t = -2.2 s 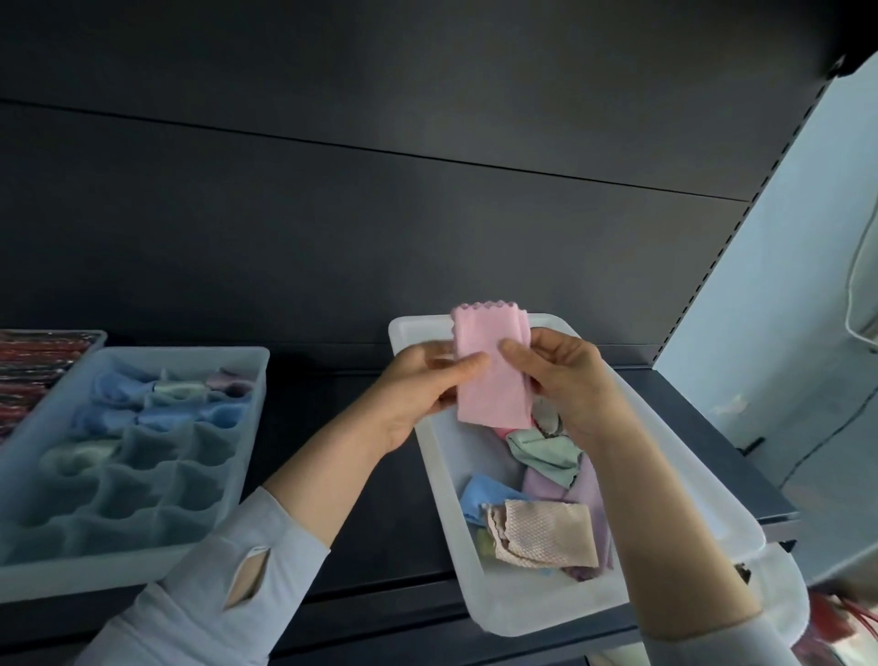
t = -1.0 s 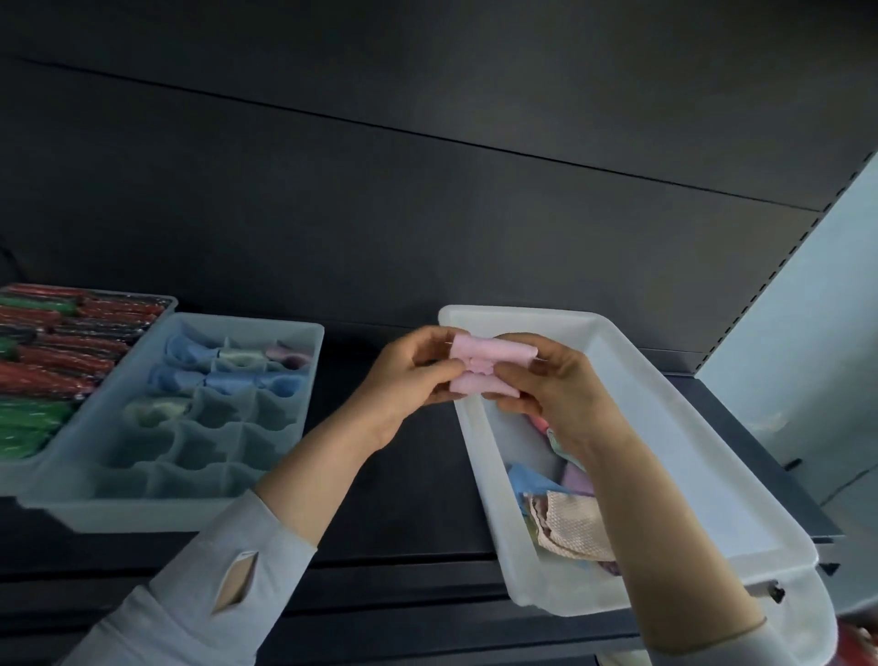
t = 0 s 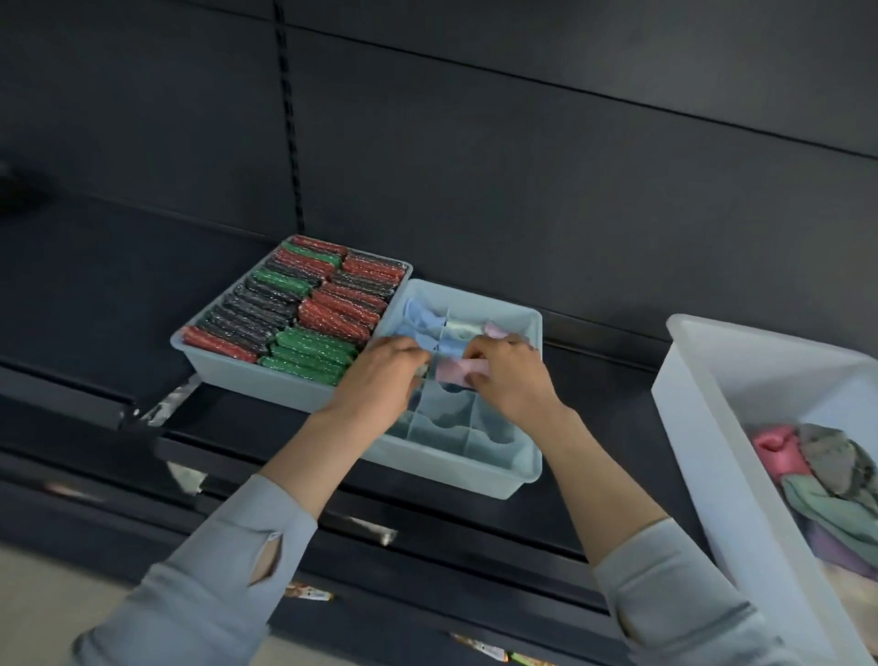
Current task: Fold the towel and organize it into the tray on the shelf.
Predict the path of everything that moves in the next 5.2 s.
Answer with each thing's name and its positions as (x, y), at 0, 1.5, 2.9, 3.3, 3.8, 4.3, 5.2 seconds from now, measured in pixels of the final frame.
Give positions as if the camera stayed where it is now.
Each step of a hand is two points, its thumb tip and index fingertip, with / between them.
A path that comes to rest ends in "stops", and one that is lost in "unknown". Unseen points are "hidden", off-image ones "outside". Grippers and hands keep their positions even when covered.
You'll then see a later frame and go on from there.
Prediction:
beige towel: (856, 601) (856, 601) outside (877, 426) outside (844, 432) (865, 443)
small yellow scrap: hidden hidden hidden (800, 360) outside outside (785, 502)
left hand: (418, 377)/(433, 352) (768, 439)/(778, 431) outside (867, 416)/(798, 350) outside (842, 411)/(837, 349) (875, 394)/(864, 404)
right hand: (472, 376)/(468, 360) outside/(852, 535) outside outside outside outside outside

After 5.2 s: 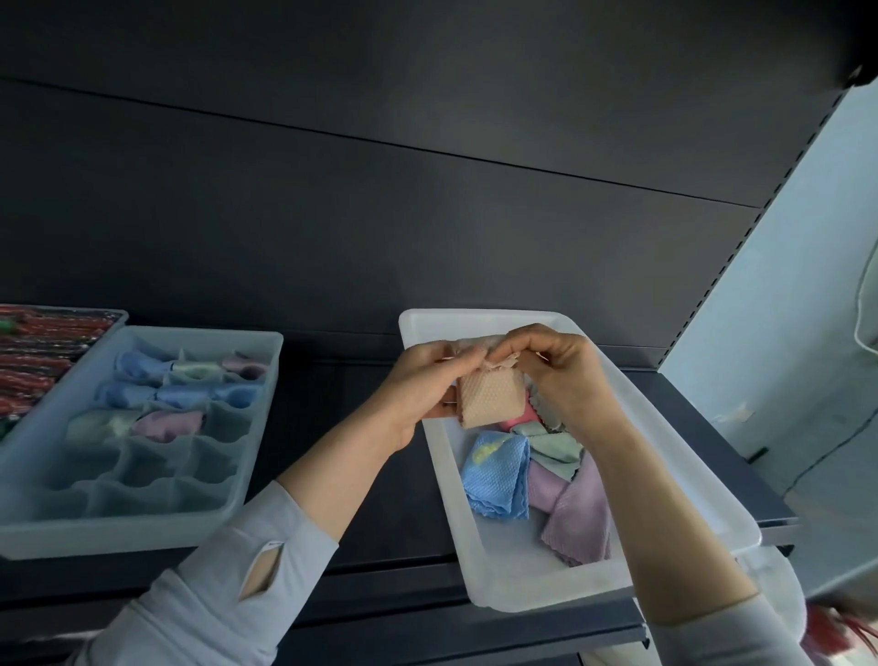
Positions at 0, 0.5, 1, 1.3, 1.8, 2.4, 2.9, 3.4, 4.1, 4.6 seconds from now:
beige towel: (490, 387) (433, 367) (268, 378) (214, 384) (222, 423) stops
blue towel: (497, 475) (497, 475) (497, 475) (497, 475) (497, 475) (497, 475) (497, 475) (490, 484) (522, 373) (490, 356)
left hand: (483, 346)/(489, 355) (405, 361)/(425, 336) (255, 380)/(261, 340) (171, 417)/(179, 395) (172, 421)/(181, 409) (389, 383)/(403, 369) (495, 404)/(494, 365) (480, 402)/(470, 362) (501, 334)/(517, 352) (462, 316)/(490, 338)
right hand: (519, 358)/(493, 360) (442, 359)/(430, 342) (268, 379)/(266, 379) (218, 393)/(224, 379) (238, 413)/(236, 410) (509, 415)/(497, 419) (502, 417)/(488, 405) (495, 451)/(477, 412) (534, 345)/(525, 311) (510, 389)/(490, 345)

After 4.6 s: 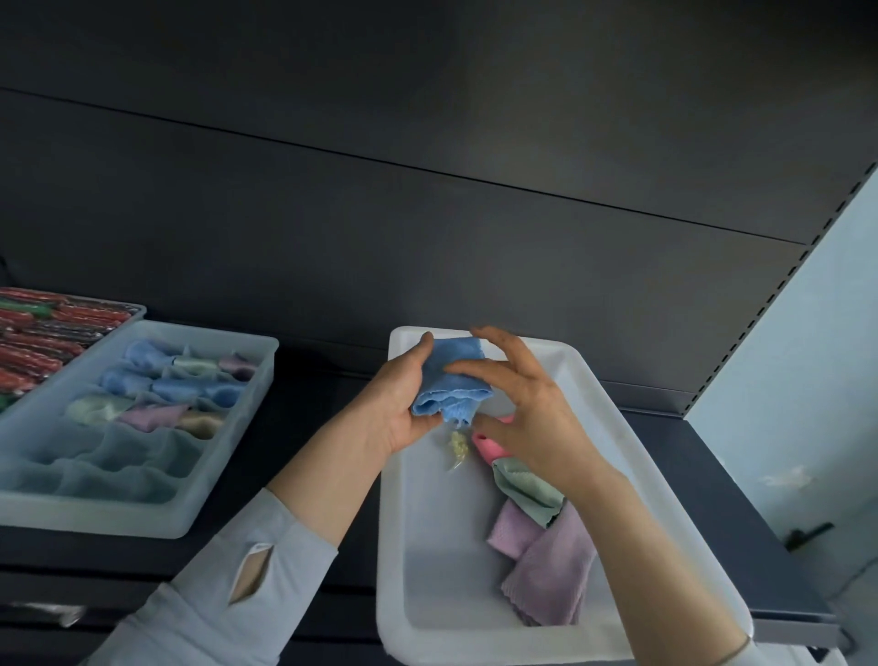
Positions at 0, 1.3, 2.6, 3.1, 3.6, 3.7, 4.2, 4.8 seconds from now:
blue towel: (451, 380) (446, 370) (458, 379) (449, 382) (432, 373) (433, 368) (438, 363) (285, 385)
left hand: (434, 336)/(464, 362) (444, 377)/(459, 363) (430, 364)/(443, 357) (421, 365)/(441, 368) (435, 363)/(447, 360) (439, 372)/(449, 361) (444, 395)/(438, 350) (274, 379)/(278, 357)
right hand: (472, 417)/(450, 369) (457, 384)/(461, 392) (495, 365)/(492, 378) (493, 360)/(493, 373) (452, 411)/(439, 358) (453, 388)/(444, 369) (452, 387)/(470, 368) (341, 389)/(300, 401)

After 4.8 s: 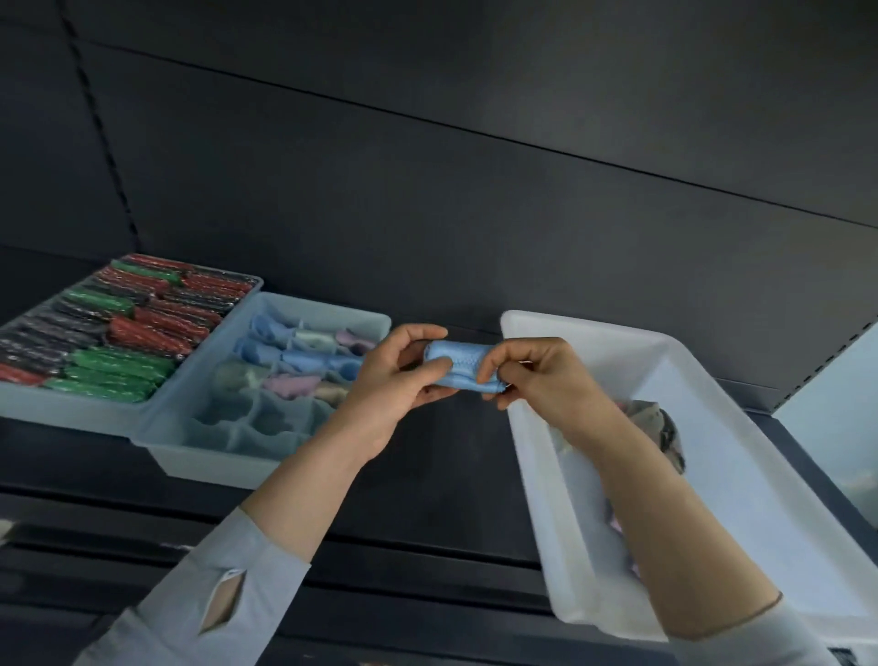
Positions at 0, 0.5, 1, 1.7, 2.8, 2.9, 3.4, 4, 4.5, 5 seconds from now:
blue towel: (462, 367) (338, 392) (320, 420) (332, 428) stops
light green towel: (645, 478) (645, 478) (645, 478) (645, 478) (648, 394) (644, 389) (661, 347) (621, 367) (611, 375) (514, 382)
left hand: (446, 360)/(448, 339) (296, 394)/(310, 370) (272, 408)/(296, 383) (331, 379)/(346, 366) (679, 362)/(683, 357) (681, 351)/(678, 353) (629, 320)/(674, 399) (632, 314)/(642, 326) (623, 343)/(640, 328) (514, 353)/(522, 354)
right hand: (505, 372)/(484, 383) (352, 393)/(349, 384) (343, 404)/(335, 393) (404, 373)/(403, 360) (711, 345)/(700, 346) (714, 323)/(703, 319) (701, 336)/(708, 329) (648, 352)/(657, 381) (643, 342)/(634, 334) (557, 368)/(519, 362)

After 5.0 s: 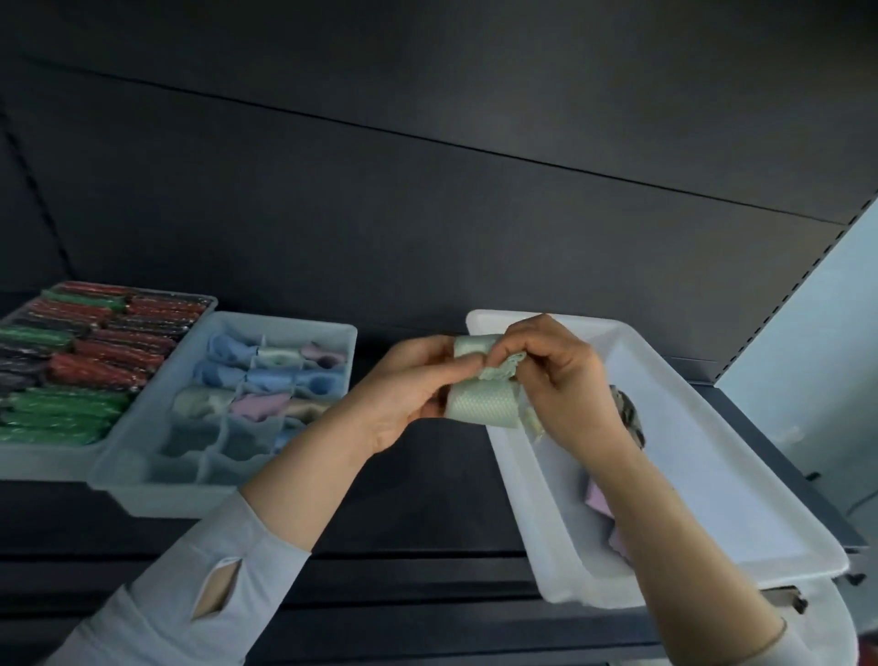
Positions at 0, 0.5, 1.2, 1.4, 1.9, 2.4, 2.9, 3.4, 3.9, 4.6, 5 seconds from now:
light green towel: (484, 380) (257, 413) (238, 405) (226, 418) (189, 448) (178, 458) (195, 458) stops
lilac-pink towel: (599, 497) (599, 497) (599, 497) (599, 497) (599, 497) (599, 497) (599, 497) (614, 474) (644, 358) (577, 344) (575, 347)
light blue compartment tray: (240, 415) (240, 415) (240, 415) (254, 418) (256, 425) stops
left hand: (483, 354)/(490, 353) (236, 410)/(243, 389) (134, 490)/(142, 452) (152, 508)/(164, 488) (120, 453)/(125, 422) (140, 444)/(151, 434) (419, 403)/(433, 378) (594, 414)/(613, 392) (607, 342)/(617, 363) (569, 330)/(578, 330) (545, 299)/(541, 336)
right hand: (523, 364)/(489, 362) (268, 418)/(256, 391) (231, 411)/(236, 397) (223, 426)/(220, 403) (190, 449)/(185, 435) (189, 459)/(195, 437) (571, 429)/(552, 422) (617, 471)/(608, 459) (675, 358)/(667, 348) (624, 375)/(616, 305) (593, 335)/(586, 335)

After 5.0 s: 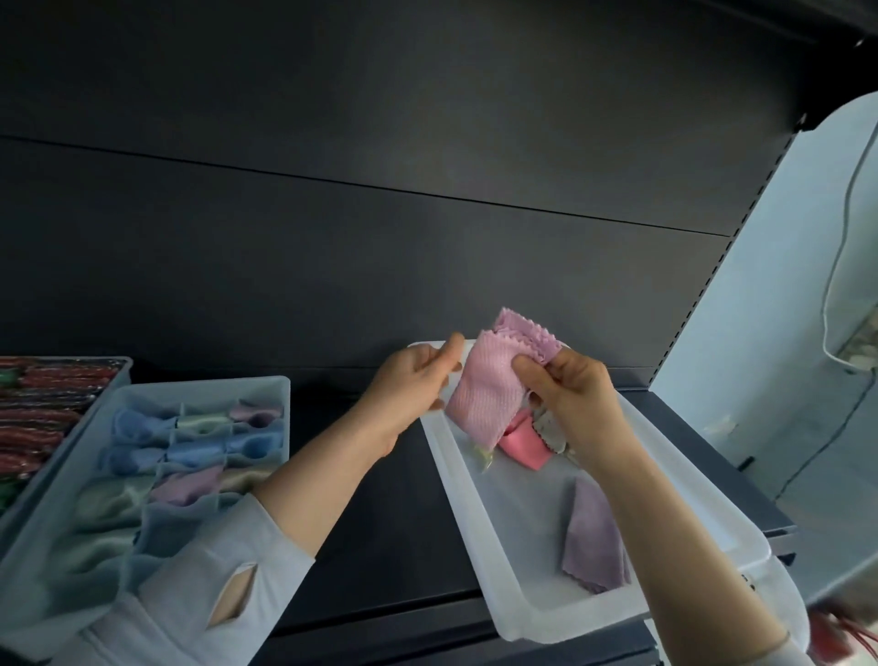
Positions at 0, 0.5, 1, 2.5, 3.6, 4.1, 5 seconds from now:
lilac-pink towel: (497, 378) (469, 402) (453, 424) (160, 508) (176, 534) stops
mauve towel: (594, 537) (594, 537) (594, 537) (594, 537) (594, 537) (575, 516) (527, 424)
left hand: (463, 333)/(467, 369) (477, 394)/(473, 368) (439, 373)/(452, 377) (104, 549)/(126, 506) (384, 474)/(393, 463) (541, 446)/(548, 432) (491, 379)/(516, 391)
right hand: (514, 364)/(507, 365) (479, 379)/(490, 353) (479, 395)/(468, 393) (180, 522)/(179, 505) (543, 472)/(524, 455) (589, 506)/(589, 500) (539, 386)/(548, 377)

